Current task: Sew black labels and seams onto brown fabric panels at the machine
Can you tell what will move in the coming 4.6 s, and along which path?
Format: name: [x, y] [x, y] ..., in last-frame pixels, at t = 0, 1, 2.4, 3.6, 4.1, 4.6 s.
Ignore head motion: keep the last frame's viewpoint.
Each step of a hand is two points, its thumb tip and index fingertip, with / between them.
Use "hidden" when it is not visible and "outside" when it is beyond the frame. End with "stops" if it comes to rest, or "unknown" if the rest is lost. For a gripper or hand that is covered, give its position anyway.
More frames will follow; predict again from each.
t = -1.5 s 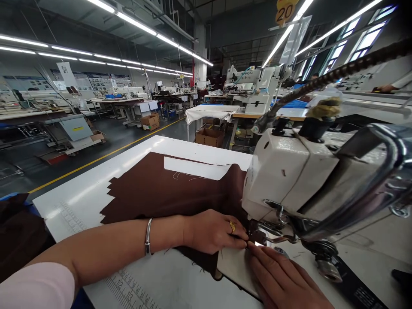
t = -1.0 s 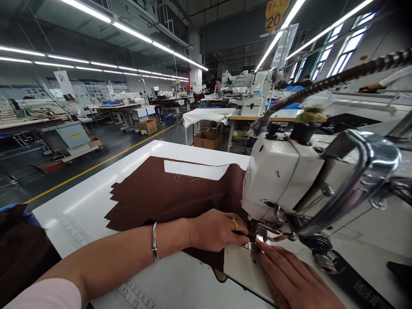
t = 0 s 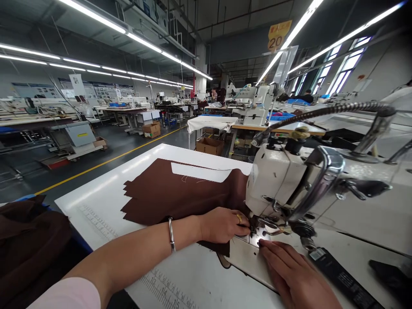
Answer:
brown fabric panel with white strip: [188, 197] [190, 204] [182, 233] [189, 232] stops
left hand: [238, 231]/[250, 234] [182, 204]/[188, 198] [252, 266]/[248, 258] [250, 262]/[259, 256] [252, 258]/[259, 252] [255, 260]/[256, 256]
right hand: [271, 264]/[259, 249] [286, 263]/[272, 246] unknown

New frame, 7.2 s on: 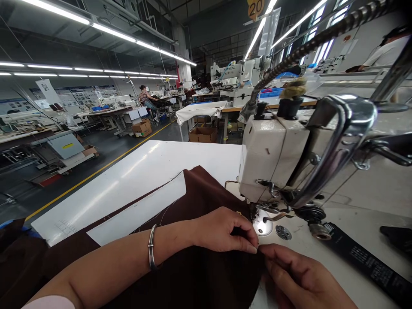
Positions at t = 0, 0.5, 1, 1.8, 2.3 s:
brown fabric panel with white strip: [182, 233] [184, 232] [186, 227] stops
left hand: [258, 253]/[257, 251] [250, 235]/[246, 238] [249, 219]/[249, 223] [246, 216]/[249, 219] [247, 216]/[249, 218]

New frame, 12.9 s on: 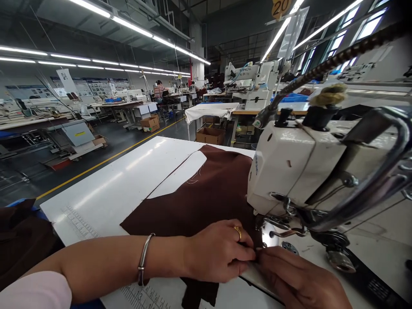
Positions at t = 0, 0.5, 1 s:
brown fabric panel with white strip: [203, 208] [202, 210] [204, 196]
left hand: [254, 269]/[254, 262] [242, 269]/[252, 274] [242, 235]/[253, 242]

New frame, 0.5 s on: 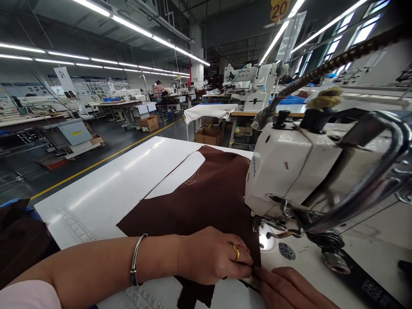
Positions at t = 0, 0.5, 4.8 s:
brown fabric panel with white strip: [201, 210] [202, 197] [194, 209]
left hand: [240, 270]/[251, 275] [240, 235]/[252, 243] [238, 257]/[250, 248]

